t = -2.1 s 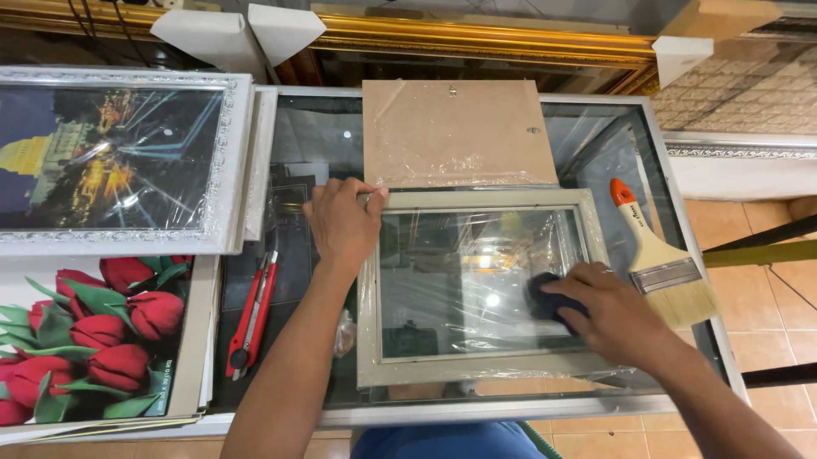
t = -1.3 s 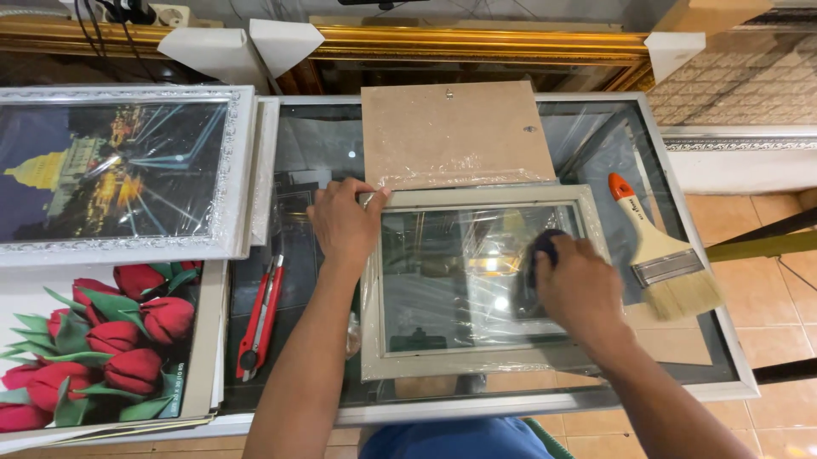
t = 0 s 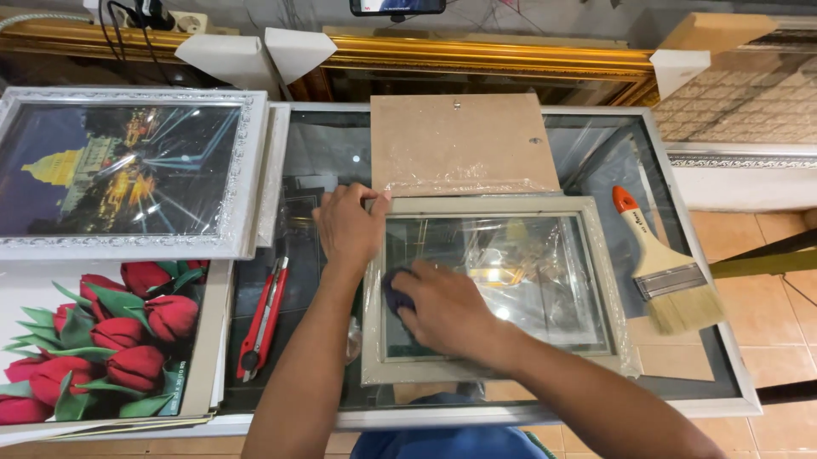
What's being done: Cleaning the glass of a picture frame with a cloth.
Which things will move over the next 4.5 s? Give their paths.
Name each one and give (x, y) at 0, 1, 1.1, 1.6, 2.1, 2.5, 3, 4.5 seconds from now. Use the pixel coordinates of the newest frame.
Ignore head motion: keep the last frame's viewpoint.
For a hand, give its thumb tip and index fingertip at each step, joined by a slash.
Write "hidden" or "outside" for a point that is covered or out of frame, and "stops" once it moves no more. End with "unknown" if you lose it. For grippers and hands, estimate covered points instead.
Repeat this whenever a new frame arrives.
dark blue cloth: (400, 291) (489, 235) (553, 237) (560, 318) (449, 284) (518, 256) (540, 235) (474, 245)
left hand: (385, 199)/(375, 204) (385, 196)/(372, 203) (383, 196)/(372, 204) (384, 197)/(373, 204) (384, 197)/(373, 204) (383, 195)/(373, 203) (384, 194)/(374, 202) (466, 240)/(466, 215)
right hand: (404, 311)/(398, 286) (493, 244)/(492, 229) (556, 243)/(552, 228) (566, 336)/(556, 309) (453, 298)/(454, 277) (513, 268)/(528, 254) (539, 243)/(545, 226) (462, 267)/(472, 222)

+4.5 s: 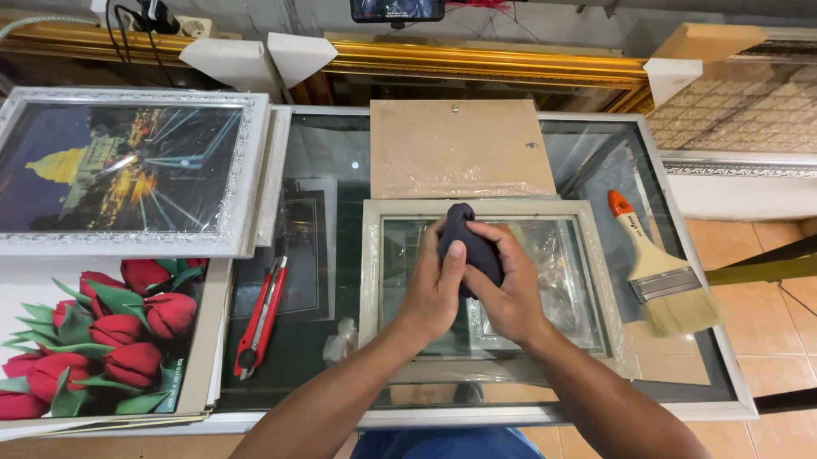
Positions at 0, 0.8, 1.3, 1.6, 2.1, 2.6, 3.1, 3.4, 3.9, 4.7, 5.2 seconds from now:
dark blue cloth: (467, 247) (455, 255) (415, 230) (386, 242) (424, 236) (460, 230) (504, 242) (526, 277) (564, 337) (486, 342) (577, 246)
left hand: (459, 242)/(459, 217) (431, 243)/(468, 242) (414, 205)/(424, 192) (394, 236)/(380, 242) (546, 246)/(530, 241) (462, 240)/(442, 248) (511, 247)/(487, 257) (579, 241)/(562, 251) (576, 328)/(573, 323) (482, 334)/(485, 342) (582, 259)/(588, 234)
right hand: (456, 269)/(466, 225) (470, 270)/(470, 253) (495, 247)/(497, 216) (576, 214)/(589, 198) (597, 208)/(583, 198) (576, 225)/(578, 199) (585, 219)/(575, 200) (591, 218)/(577, 198) (581, 223)/(575, 203) (581, 223)/(573, 201) (615, 205)/(609, 185)

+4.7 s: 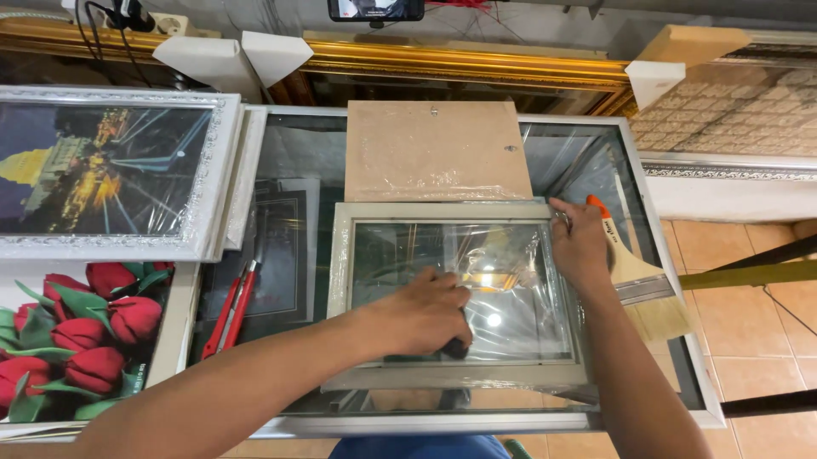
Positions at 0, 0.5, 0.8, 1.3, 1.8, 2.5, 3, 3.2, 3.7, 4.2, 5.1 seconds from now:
dark blue cloth: (454, 344) (546, 248) (519, 243) (455, 256) (490, 251) (389, 241) (471, 243) (361, 246) (512, 241) (400, 241) (375, 242)
left hand: (451, 336)/(453, 344) (549, 261)/(557, 236) (478, 222)/(495, 220) (355, 213)/(350, 208) (350, 202)/(342, 205) stops
right hand: (556, 224)/(549, 202) (586, 207)/(580, 186) (511, 257)/(524, 207) (448, 276)/(461, 247) (494, 268)/(501, 247) (392, 255)/(397, 234) (463, 256)/(479, 236) (357, 264)/(367, 242) (506, 253)/(519, 232) (400, 255)/(404, 233) (376, 256)/(379, 231)

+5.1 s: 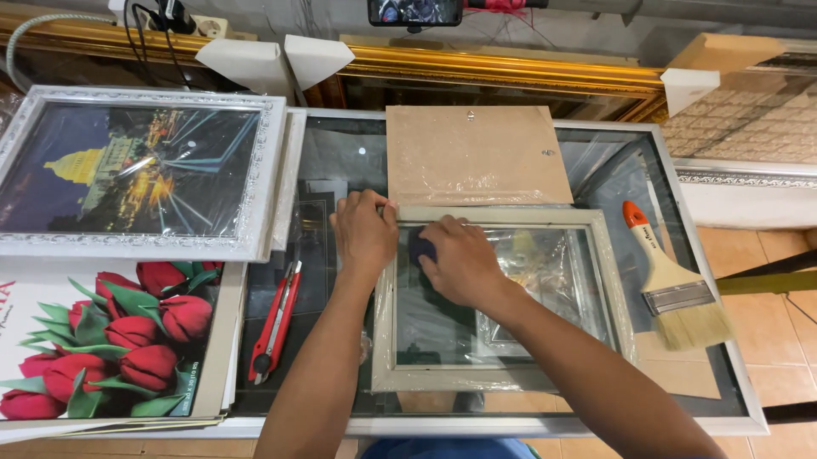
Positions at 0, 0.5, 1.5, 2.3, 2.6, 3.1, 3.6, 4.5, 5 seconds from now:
dark blue cloth: (423, 249) (534, 256) (484, 328) (436, 276) (509, 256) (405, 243) (560, 293) (578, 258) (421, 247)
right hand: (423, 262)/(426, 238) (532, 267)/(537, 248) (505, 350)/(478, 341) (433, 289)/(438, 265) (509, 268)/(515, 248) (405, 256)/(405, 236) (559, 303)/(560, 283) (569, 265)/(585, 251) (421, 260)/(427, 240)

